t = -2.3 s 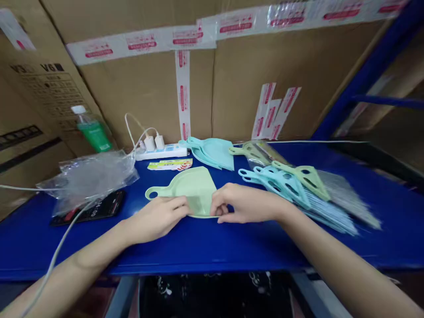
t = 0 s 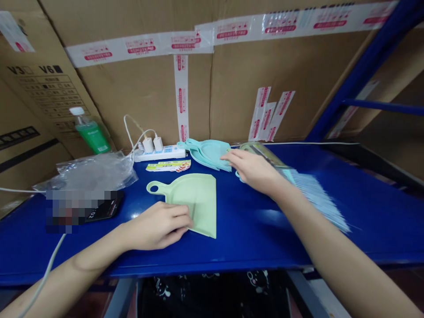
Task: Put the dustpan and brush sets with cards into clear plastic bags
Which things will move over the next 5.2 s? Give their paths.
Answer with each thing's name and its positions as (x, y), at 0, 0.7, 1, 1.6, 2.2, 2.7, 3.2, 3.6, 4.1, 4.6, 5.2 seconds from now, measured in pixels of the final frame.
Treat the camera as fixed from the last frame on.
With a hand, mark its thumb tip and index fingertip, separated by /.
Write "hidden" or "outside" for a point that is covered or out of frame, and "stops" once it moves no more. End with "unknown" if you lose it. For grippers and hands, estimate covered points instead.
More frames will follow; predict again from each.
light green dustpan: (193, 201) (192, 202) (192, 202) (193, 203) (194, 204) (196, 204) (199, 208) (214, 218) (218, 220) stops
green brush with grey bristles: (276, 177) (234, 194) (232, 206) (230, 212) (230, 213) (223, 213) (223, 213) (222, 213) (223, 214) (220, 216) (215, 215)
left hand: (186, 226)/(189, 232) (186, 228)/(194, 232) (187, 227)/(190, 234) (190, 218)/(184, 223) (188, 209)/(191, 204) (180, 199)/(179, 192) (169, 191)/(166, 187) (172, 194)/(179, 188) (175, 197)/(183, 195) (179, 205)/(186, 196) (176, 192)/(183, 199)
right hand: (233, 164)/(218, 162) (198, 202)/(188, 198) (196, 206)/(187, 202) (191, 212)/(187, 199) (191, 218)/(188, 202) (197, 206)/(197, 203) (197, 203)/(197, 201) (195, 204)/(195, 204) (192, 204)/(193, 203) (204, 211)/(190, 201) (200, 208)/(187, 200)

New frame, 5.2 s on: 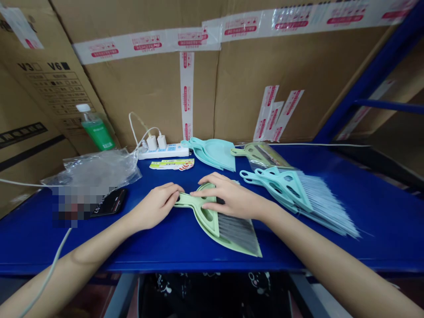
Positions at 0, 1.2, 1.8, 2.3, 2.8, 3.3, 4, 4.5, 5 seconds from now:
light green dustpan: (221, 218) (221, 217) (220, 217) (219, 218) (219, 219) (218, 220) (215, 209) (211, 205) (204, 204)
green brush with grey bristles: (219, 214) (218, 214) (217, 214) (216, 215) (216, 215) (216, 215) (211, 206) (208, 204) (201, 201)
left hand: (179, 190)/(186, 197) (188, 195)/(187, 207) (188, 195)/(189, 202) (189, 197)/(190, 205) (188, 200)/(193, 200) (188, 200)/(189, 201) (185, 194)/(187, 196) (180, 193)/(184, 197) (169, 190)/(172, 196)
right hand: (203, 207)/(189, 198) (196, 223)/(182, 194) (194, 223)/(186, 194) (192, 223)/(182, 189) (191, 221)/(183, 188) (191, 223)/(183, 187) (201, 210)/(195, 199) (204, 202)/(194, 187) (205, 200)/(198, 188)

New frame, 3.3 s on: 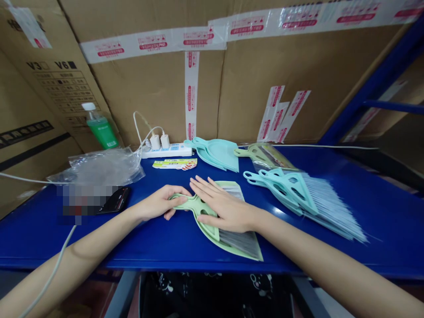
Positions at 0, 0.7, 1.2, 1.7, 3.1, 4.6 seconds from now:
light green dustpan: (221, 220) (218, 209) (214, 205) (207, 204) stops
green brush with grey bristles: (219, 216) (214, 206) (211, 204) (203, 201) stops
left hand: (191, 199)/(192, 200) (188, 193)/(189, 196) (183, 192)/(187, 197) (172, 189)/(175, 195) stops
right hand: (194, 222)/(186, 186) (204, 209)/(198, 198) (207, 202)/(197, 187) (208, 200)/(201, 187) (194, 163)/(193, 167) unknown

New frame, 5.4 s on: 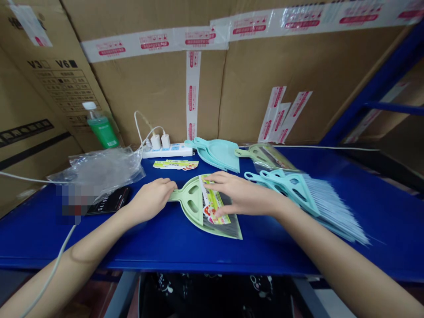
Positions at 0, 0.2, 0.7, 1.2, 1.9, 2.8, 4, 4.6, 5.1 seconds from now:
right hand: (213, 219)/(200, 189) (212, 222)/(201, 190) (215, 224)/(204, 194) (214, 224)/(204, 189) (215, 225)/(204, 192) (214, 221)/(205, 184) (222, 204)/(214, 181) (229, 185)/(220, 183) (232, 182)/(224, 184)

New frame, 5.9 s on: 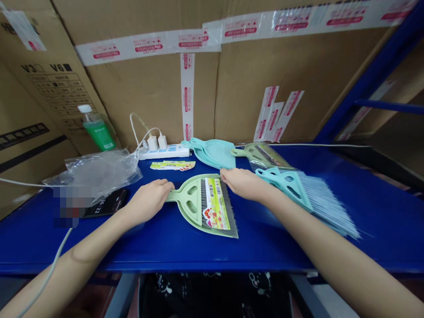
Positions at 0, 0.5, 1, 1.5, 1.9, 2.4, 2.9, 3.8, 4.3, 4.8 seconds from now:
clear plastic bag: hidden hidden hidden hidden hidden hidden hidden (102, 174) (105, 176) (111, 192)
left hand: (168, 189)/(171, 196) (168, 190)/(172, 195) (168, 190)/(172, 195) (168, 190)/(172, 195) (167, 190)/(171, 195) (168, 189)/(171, 195) (168, 189)/(171, 196) (142, 181)/(145, 185) (145, 181)/(148, 188) (154, 195)/(166, 193)
right hand: (229, 179)/(224, 183) (225, 179)/(222, 183) (241, 175)/(239, 172) (240, 172)/(236, 168) (243, 168)/(241, 167) (237, 177)/(238, 173) (238, 179)/(232, 174) (243, 181)/(230, 176) (235, 178)/(227, 175) (221, 178)/(215, 177)

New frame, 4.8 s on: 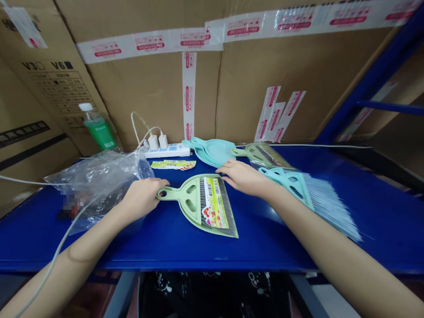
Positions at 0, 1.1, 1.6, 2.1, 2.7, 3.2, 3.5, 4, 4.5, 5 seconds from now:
light green dustpan: (204, 203) (206, 203) (203, 196) (205, 194) (208, 188) (209, 188) (209, 190) (208, 190) (204, 193) (199, 195)
green brush with grey bristles: (201, 201) (202, 200) (198, 194) (201, 192) (204, 186) (205, 186) (204, 189) (204, 190) (199, 191) (195, 194)
colorful printed product card: (214, 203) (216, 203) (212, 196) (214, 194) (216, 187) (217, 186) (217, 190) (217, 190) (214, 192) (207, 195)
clear plastic bag: (111, 191) (118, 194) (120, 194) (120, 194) (123, 194) (133, 194) (133, 195) (133, 196) (151, 194) (162, 194)
left hand: (154, 194)/(166, 192) (172, 198)/(174, 188) (167, 193)/(170, 180) (168, 195)/(172, 180) (162, 196)/(168, 178) (165, 190)/(165, 176) (158, 193)/(161, 178) (158, 194)/(159, 178) (165, 191)/(171, 172) (172, 192)/(179, 174)
right hand: (222, 177)/(215, 177) (220, 172)/(218, 180) (211, 173)/(210, 170) (212, 181)/(207, 163) (217, 175)/(212, 159) (218, 174)/(213, 159) (217, 177)/(211, 162) (216, 178)/(211, 163) (214, 178)/(208, 162) (210, 181)/(206, 166)

